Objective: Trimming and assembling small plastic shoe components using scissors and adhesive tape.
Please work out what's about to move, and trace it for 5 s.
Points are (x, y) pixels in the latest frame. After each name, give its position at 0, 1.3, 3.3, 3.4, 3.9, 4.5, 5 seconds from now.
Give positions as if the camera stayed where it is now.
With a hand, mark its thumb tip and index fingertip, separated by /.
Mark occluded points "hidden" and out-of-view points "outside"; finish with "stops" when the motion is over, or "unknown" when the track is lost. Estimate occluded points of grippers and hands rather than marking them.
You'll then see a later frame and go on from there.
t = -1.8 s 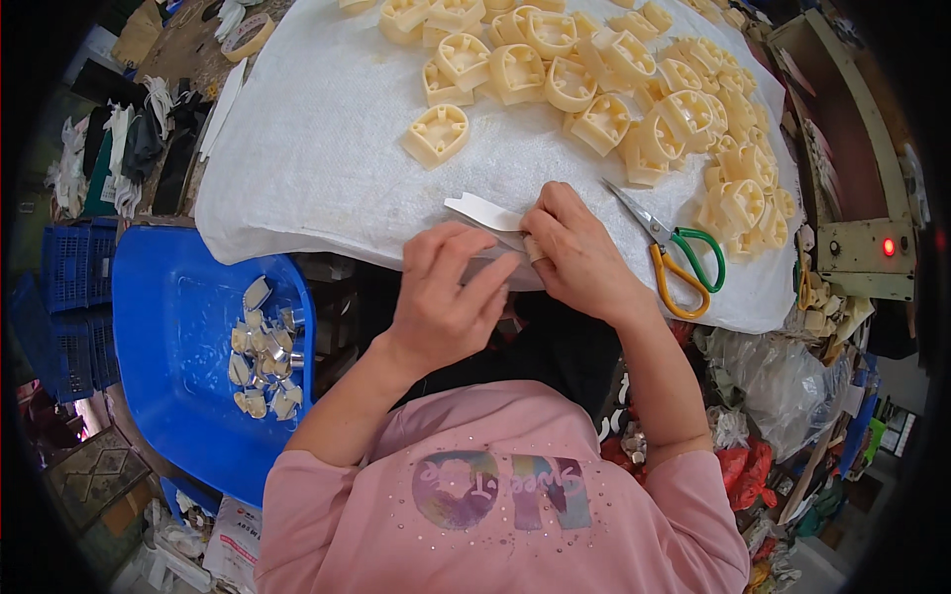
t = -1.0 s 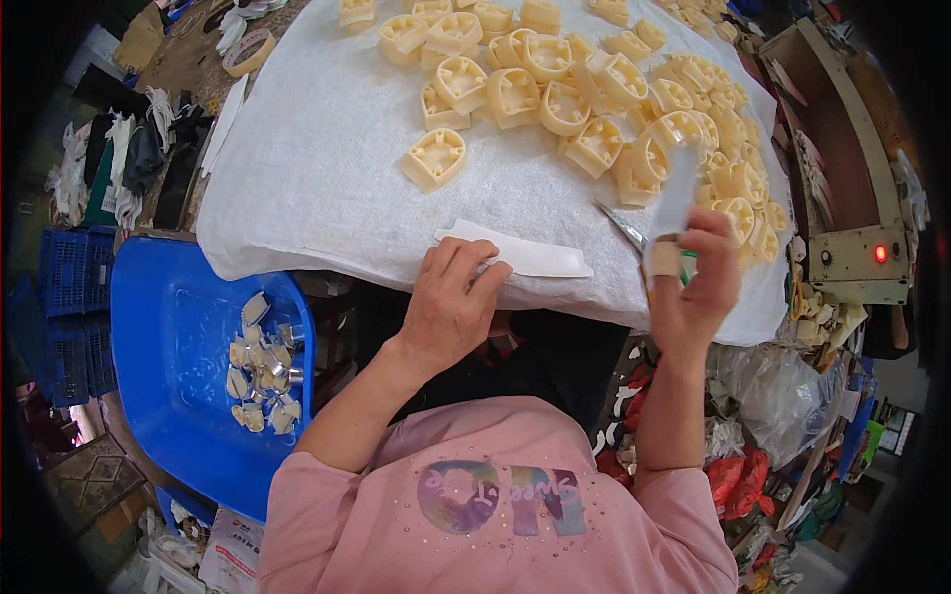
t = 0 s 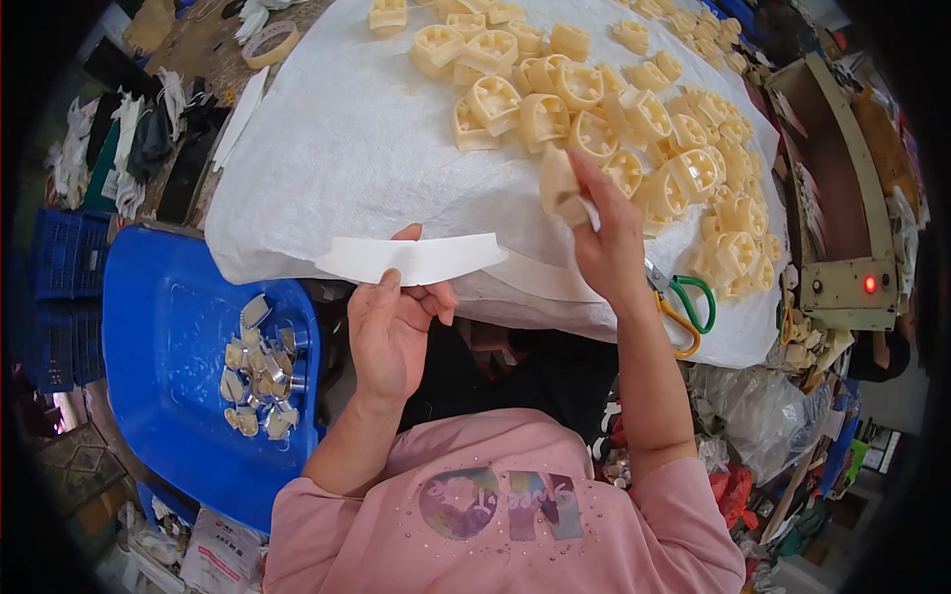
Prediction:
white strip with silver foil face: (412, 258) (531, 308) (542, 327) (539, 328) (535, 334) (539, 353) (546, 340)
cream plastic shoe heel: (560, 181) (591, 354) (550, 334) (546, 335) (545, 340) (550, 370) (557, 360)
left hand: (386, 265)/(418, 228) (535, 317)/(574, 285) (531, 338)/(532, 294) (530, 333)/(534, 296) (524, 344)/(528, 328) (555, 362)/(545, 346) (548, 362)/(537, 337)
right hand: (580, 215)/(561, 164) (593, 343)/(631, 343) (565, 351)/(560, 337) (564, 353)/(559, 340) (557, 362)/(559, 340) (566, 383)/(557, 355) (565, 374)/(565, 344)

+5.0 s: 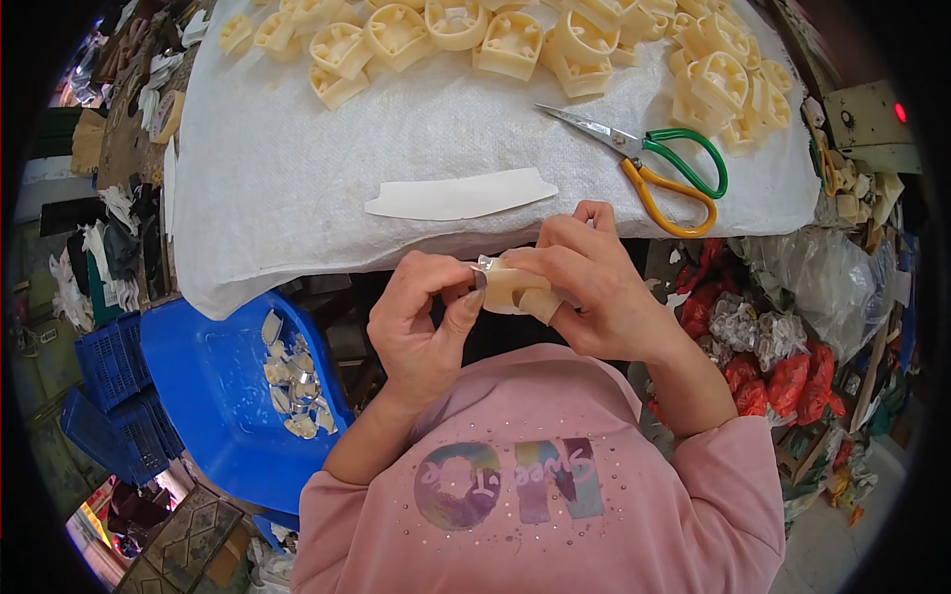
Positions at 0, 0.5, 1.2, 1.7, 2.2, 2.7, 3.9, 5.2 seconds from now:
white strip with silver foil face: (484, 269) (497, 279) (479, 247) (528, 233) (534, 259) (527, 252) (531, 264) (530, 214)
cream plastic shoe heel: (508, 288) (517, 299) (506, 264) (492, 275) (519, 285) (515, 276) (522, 279) (534, 257)
left hand: (487, 296)/(470, 270) (506, 279)/(490, 280) (491, 294)/(493, 287) (485, 294)/(475, 305) (511, 320)/(505, 330) (499, 310)/(504, 310) (518, 300)/(497, 286) (522, 332)/(513, 275)
right hand: (535, 299)/(510, 266) (552, 305)/(516, 282) (525, 291)/(497, 278) (574, 267)/(562, 248) (582, 286)/(551, 256) (565, 280)/(535, 253) (550, 282)/(535, 258) (544, 293)/(541, 177)

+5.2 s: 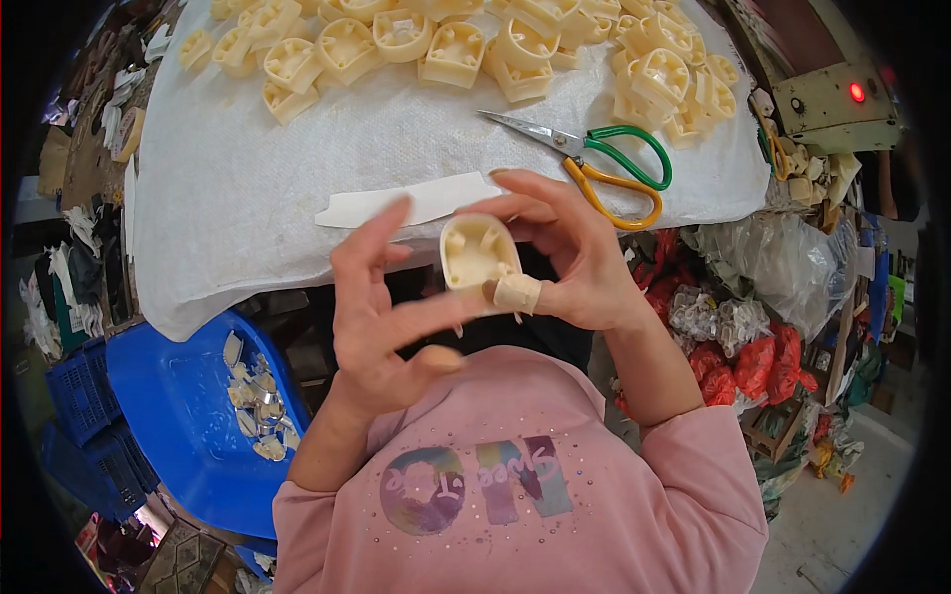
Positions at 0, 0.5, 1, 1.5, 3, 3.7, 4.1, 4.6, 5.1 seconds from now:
white strip with silver foil face: (473, 217) (435, 242) (435, 261) (431, 273) (442, 233) (405, 249) (433, 258) (453, 291) (446, 264)
cream plastic shoe heel: (478, 258) (448, 281) (448, 293) (457, 308) (451, 273) (438, 266) (463, 287) (480, 311) (452, 274)
left hand: (472, 331)/(459, 277) (429, 268)/(451, 220) (436, 267)/(453, 218) (371, 273)/(439, 207) (396, 240)/(429, 216) (432, 279)/(421, 211) (454, 303)/(438, 213) (478, 311)/(454, 217) (476, 327)/(416, 194)
right hand: (491, 293)/(482, 181) (457, 316)/(464, 218) (456, 325)/(454, 239) (475, 249)/(447, 237) (470, 258)/(439, 211) (461, 269)/(434, 220) (481, 230)/(460, 240) (461, 275)/(443, 261) (466, 275)/(469, 241)

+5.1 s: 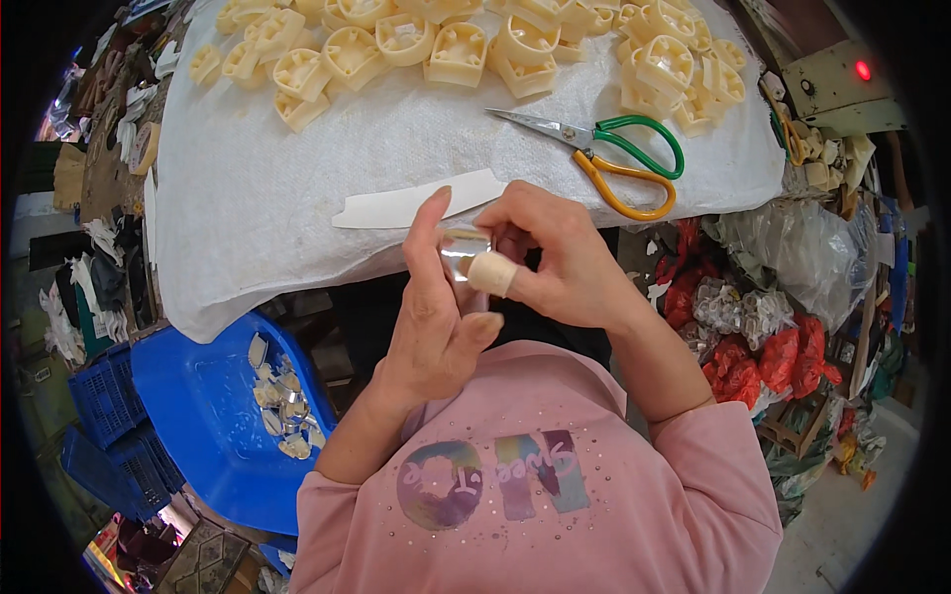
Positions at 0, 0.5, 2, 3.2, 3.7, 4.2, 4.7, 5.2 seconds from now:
white strip with silver foil face: (461, 258) (482, 240) (488, 215) (426, 230) (405, 263) (437, 277) (405, 277) (414, 277)
cream plastic shoe heel: (467, 267) (482, 276) (465, 248) (461, 244) (425, 240) (460, 258) (435, 249) (442, 245)
scissors with green and yellow handles: (588, 144) (588, 144) (588, 144) (588, 144) (588, 144) (588, 144) (588, 144) (599, 164)
left hand: (488, 318)/(429, 191) (479, 297)/(471, 227) (476, 255)/(459, 207) (422, 244)/(479, 206) (363, 246)/(412, 189) (411, 277)/(458, 208) (439, 294)/(428, 190) (465, 292)/(426, 199)
right hand: (481, 268)/(484, 235) (495, 225)/(485, 233) (477, 245)/(467, 190) (502, 242)/(481, 212) (500, 264)/(502, 234) (503, 270)/(501, 258) (610, 187)/(613, 149) (639, 207)/(630, 142)

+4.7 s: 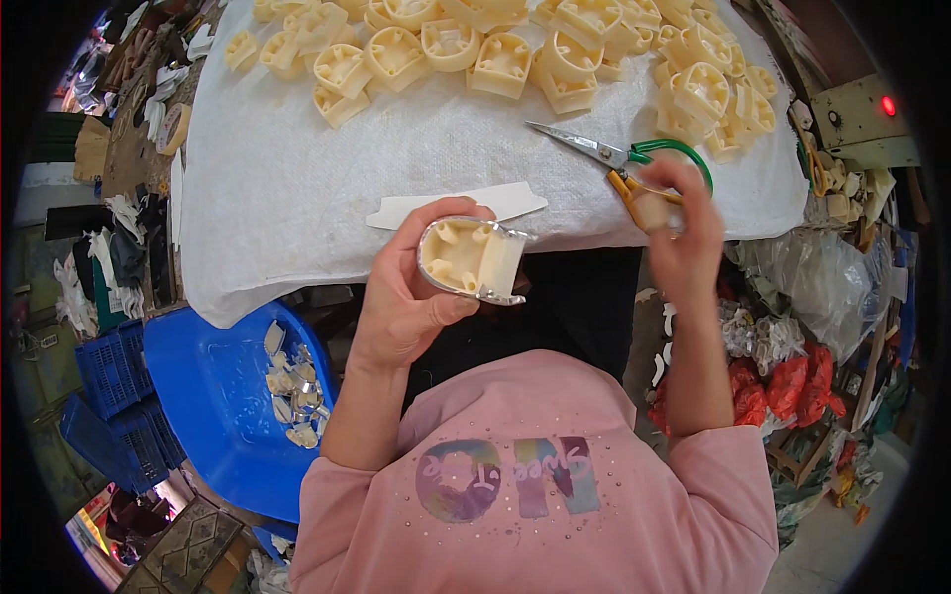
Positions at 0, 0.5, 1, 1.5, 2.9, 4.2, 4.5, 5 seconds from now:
white strip with silver foil face: (438, 284) (447, 284) (479, 232) (486, 229) (492, 224) (553, 217) (545, 213) (543, 213)
cream plastic shoe heel: (470, 258) (477, 255) (478, 259) (488, 259) (490, 253) (565, 195) (555, 191) (558, 192)
scissors with green and yellow handles: (623, 162) (630, 185) (586, 327) (587, 323) (629, 305) (747, 229) (703, 189) (738, 185)
left hand: (474, 304)/(465, 199) (496, 303)/(462, 208) (500, 291)/(462, 218) (505, 290)/(474, 222) (510, 291)/(483, 213) (539, 226)/(563, 163) (533, 222)/(565, 160) (531, 222)/(562, 161)
right hand: (640, 209)/(646, 173) (665, 229)/(661, 166) (589, 380)/(568, 325) (581, 368)/(563, 328) (644, 325)/(641, 279) (729, 252)/(723, 179) (674, 212)/(679, 158) (706, 204)/(727, 146)

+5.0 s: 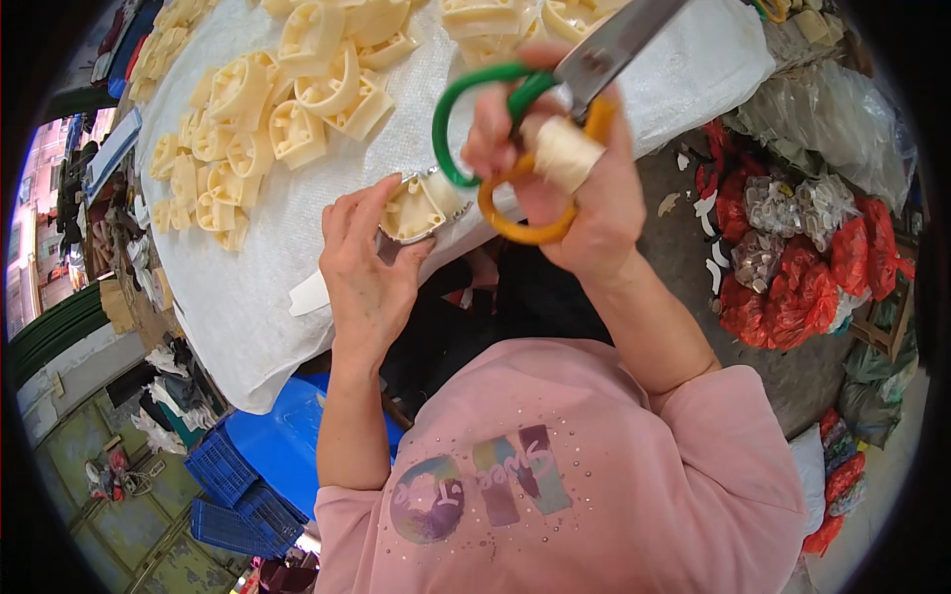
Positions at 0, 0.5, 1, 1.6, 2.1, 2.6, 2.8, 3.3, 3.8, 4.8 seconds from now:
white strip with silver foil face: (413, 236) (411, 239) (410, 236) (417, 229) (373, 240) (347, 445) (348, 451) hidden hidden hidden
white curved strip: (309, 296) (309, 296) (309, 296) (309, 296) (309, 296) (309, 296) (309, 296) (296, 269) (265, 325) (269, 334)
cream plastic shoe heel: (419, 206) (409, 210) (415, 206) (423, 199) (387, 258) (338, 438) (345, 447) hidden hidden hidden
cream plastic shoe heel: (212, 138) (212, 138) (212, 138) (212, 138) (212, 138) (212, 138) (212, 138) (212, 138) (212, 138) (343, 251)
scissors with green and yellow handles: (572, 86) (504, 96) (572, 73) (544, 91) (504, 96) (418, 156) (402, 170) stops
left hand: (415, 246)/(397, 180) (415, 245)/(394, 178) (416, 243)/(391, 179) (425, 238)/(397, 176) (402, 278)/(344, 259) (351, 433)/(329, 446) (360, 445)/(342, 467) (331, 337)/(335, 317) (261, 329)/(269, 282) (263, 343)/(270, 302)
right hand: (530, 149)/(524, 45) (457, 134)/(446, 76) (524, 115)/(523, 26) (535, 121)/(502, 51) (485, 150)/(463, 63) (452, 162)/(406, 133) (382, 266)/(340, 252) (356, 263)/(329, 251) (267, 188)/(232, 189) (387, 241)/(316, 227)

